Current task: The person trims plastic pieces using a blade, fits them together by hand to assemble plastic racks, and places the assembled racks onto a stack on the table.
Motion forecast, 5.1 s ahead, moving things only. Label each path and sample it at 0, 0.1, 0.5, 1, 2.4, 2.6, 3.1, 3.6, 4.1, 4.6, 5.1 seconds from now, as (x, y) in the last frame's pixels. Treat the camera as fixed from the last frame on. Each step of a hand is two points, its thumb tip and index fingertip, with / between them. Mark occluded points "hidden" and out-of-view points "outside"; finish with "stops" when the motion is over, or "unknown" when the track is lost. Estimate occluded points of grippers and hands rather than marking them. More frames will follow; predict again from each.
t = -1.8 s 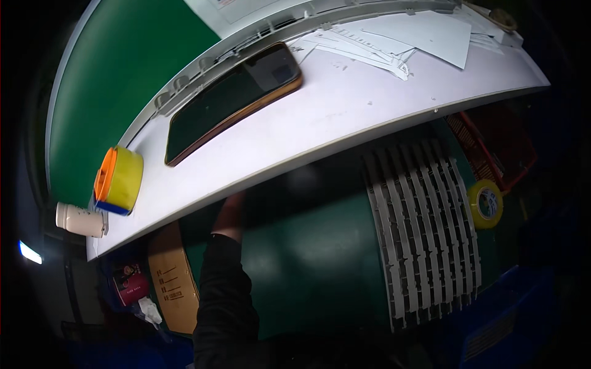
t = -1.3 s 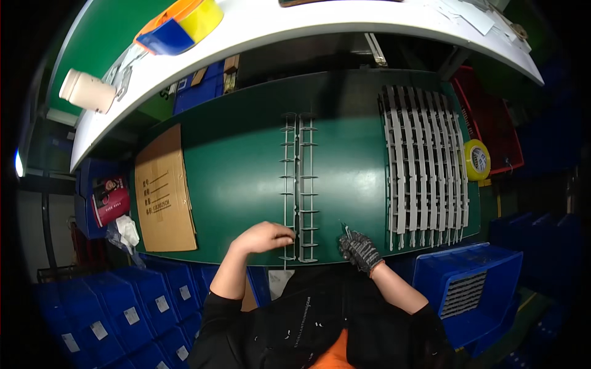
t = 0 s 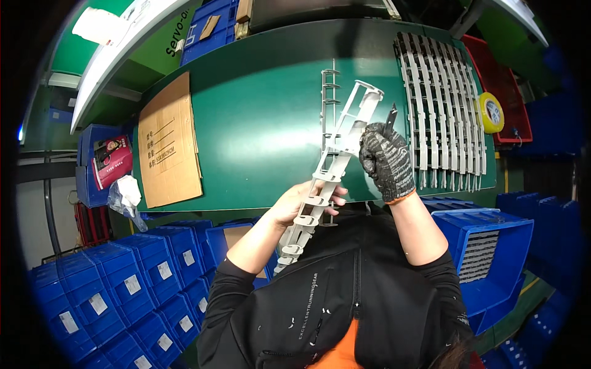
gray plastic rack piece: (331, 168) (333, 170) (327, 176) (332, 176) (340, 172) (364, 172) (366, 164) (368, 166) (337, 163) (343, 158) (344, 155)
small trimming blade: (392, 118) (391, 118) (373, 147) (369, 150) (407, 148) hidden hidden hidden (361, 161) (365, 160) hidden
left hand: (320, 193)/(338, 182) (318, 179)/(340, 176) (321, 184)/(331, 177) (326, 188)/(335, 175) (332, 177)/(345, 179) (327, 176)/(352, 175) (327, 195)/(342, 171) (330, 195)/(345, 178) (337, 188)/(336, 183) (338, 183)/(336, 172) (343, 177)/(339, 165)
right hand: (368, 134)/(363, 136) (368, 134)/(363, 136) (380, 160)/(371, 164) (376, 160)/(377, 160) (397, 152)/(377, 151) (417, 132)/(393, 134) (385, 153)/(378, 153) (376, 163)/(370, 161) (370, 167)/(370, 171) (364, 170)/(364, 169) (377, 155)/(376, 157)

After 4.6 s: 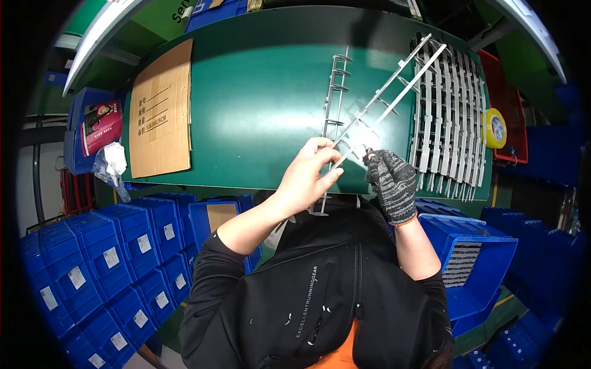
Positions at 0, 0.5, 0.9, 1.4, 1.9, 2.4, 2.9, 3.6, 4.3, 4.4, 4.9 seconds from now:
gray plastic rack piece: (345, 148) (345, 145) (343, 147) (373, 134) (349, 130) (365, 119) (364, 144) (362, 105) (364, 110) (368, 110) (328, 105)
small trimming blade: (368, 152) hidden hidden hidden (349, 149) (344, 153) (382, 134) (368, 110) (359, 117) (364, 117) (365, 112)
left hand: (337, 172)/(336, 161) (343, 166)/(341, 154) (343, 168)/(342, 156) (305, 158)/(305, 128) (312, 158)/(313, 167) (325, 150)/(330, 160) (321, 155)/(325, 169) (322, 167)/(326, 159) (325, 174)/(322, 176) (320, 167)/(321, 169) (292, 139)/(315, 139)
right hand: (367, 163)/(366, 161) (382, 149)/(380, 151) (378, 147)/(375, 146) (384, 135)/(379, 127) (356, 162)/(352, 156) (353, 164)/(351, 156) (376, 144)/(370, 147) (353, 124)/(350, 127) (345, 139)/(340, 132) (349, 136)/(345, 135) (359, 123)/(352, 126)

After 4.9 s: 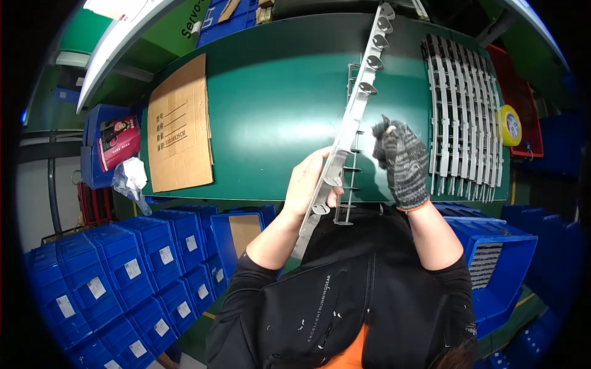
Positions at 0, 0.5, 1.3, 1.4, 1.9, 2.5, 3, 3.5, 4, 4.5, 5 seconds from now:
gray plastic rack piece: (352, 120) (341, 113) (317, 108) stops
gray plastic rack piece: (356, 141) (356, 141) (337, 133) (323, 153) (292, 173) (313, 222) (312, 225) (318, 222) (318, 224) stops
small trimming blade: (385, 121) (355, 153) (365, 147) (366, 146) (373, 142) (356, 162) (359, 164) (359, 159) (383, 153) (356, 165) (357, 166)
left hand: (316, 151)/(338, 149) (303, 143)/(333, 143) (265, 92)/(262, 82) (251, 72)/(258, 65) (303, 95)/(304, 100) (347, 146)/(352, 155) stops
right hand: (380, 133)/(373, 135) (357, 166)/(356, 162) (351, 163)/(351, 152) (340, 182)/(338, 168) (365, 157)/(362, 160) (360, 175)/(362, 174) (364, 177)/(364, 175) (362, 174)/(364, 173) (371, 167)/(364, 173) (358, 179)/(359, 173) (360, 180)/(355, 173)

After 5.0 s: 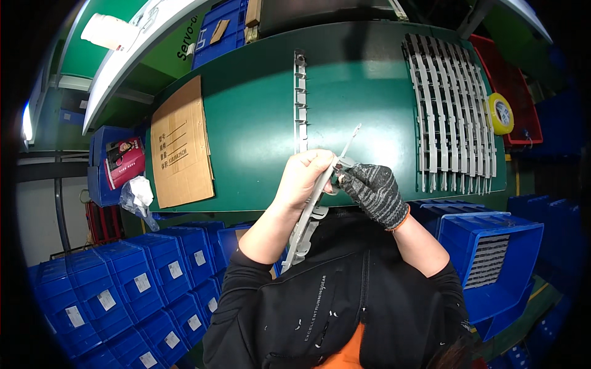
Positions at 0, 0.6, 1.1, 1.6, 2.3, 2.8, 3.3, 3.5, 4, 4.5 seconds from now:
gray plastic rack piece: (305, 226) (306, 225) (306, 223) (332, 160) (288, 165) (329, 182) (311, 183) stops
small trimming blade: (338, 170) (337, 169) (349, 165) (368, 153) (370, 134) (371, 121) (332, 171) (331, 174) (336, 167) (336, 169)
left hand: (329, 155)/(336, 163) (330, 152)/(336, 162) (330, 156)/(337, 164) (338, 171)/(334, 171) (151, 194)/(172, 210) (318, 151)/(344, 172) (307, 149)/(329, 156) (310, 148)/(330, 154) (305, 149)/(328, 155) (311, 148)/(330, 156)
right hand: (341, 183)/(337, 177) (339, 183)/(339, 178) (344, 186)/(341, 182) (350, 174)/(351, 178) (360, 143)/(357, 147) (345, 134)/(343, 133) (341, 180)/(346, 174) stops

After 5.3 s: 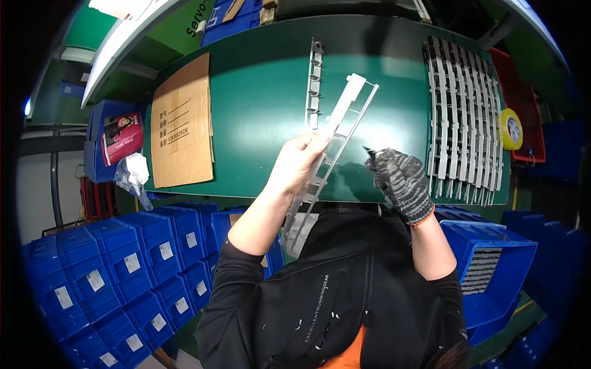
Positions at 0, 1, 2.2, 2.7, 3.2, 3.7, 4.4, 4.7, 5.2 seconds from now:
gray plastic rack piece: (313, 105) (313, 105) (313, 105) (313, 105) (313, 105) (313, 105) (277, 121) (160, 145) (305, 117)
gray plastic rack piece: (319, 168) (350, 168) (370, 118) (381, 93) (381, 128) (428, 123) (369, 116) (281, 194) (379, 120)
small trimming blade: (369, 151) hidden (360, 155) (377, 145) (389, 138) hidden hidden hidden hidden
left hand: (325, 138)/(327, 154) (343, 157)/(348, 157) (338, 160)/(344, 169) (348, 155)/(342, 159) (373, 177)/(370, 168) (387, 131)/(383, 104) (273, 151)/(274, 149) (203, 187)/(194, 177) (298, 147)/(295, 130)
right hand: (383, 158)/(373, 163) (393, 136)/(387, 134) (371, 165)/(366, 161) (362, 188)/(361, 196) (375, 152)/(388, 138) (425, 157)/(433, 143) (383, 151)/(387, 144) (307, 196)/(308, 192) (385, 146)/(394, 137)

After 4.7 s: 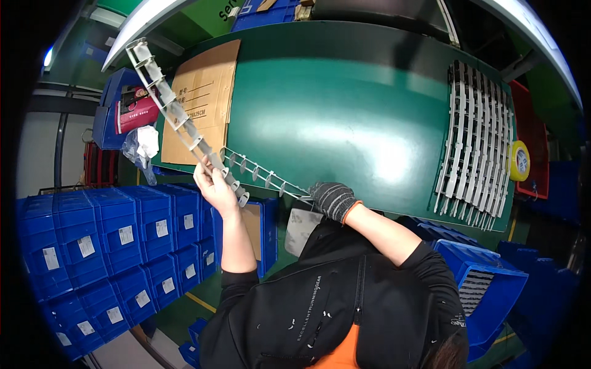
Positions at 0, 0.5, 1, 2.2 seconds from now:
gray plastic rack piece: (180, 120) (327, 118) (374, 141) (382, 129)
gray plastic rack piece: (291, 189) (396, 133) (394, 146) (385, 130)
left hand: (215, 170)/(207, 158) (315, 146)/(314, 129) (363, 149)/(368, 140) (374, 161)/(374, 149)
right hand: (316, 195)/(316, 192) (398, 159)/(407, 151) (399, 176)/(396, 169) (382, 175)/(390, 162)

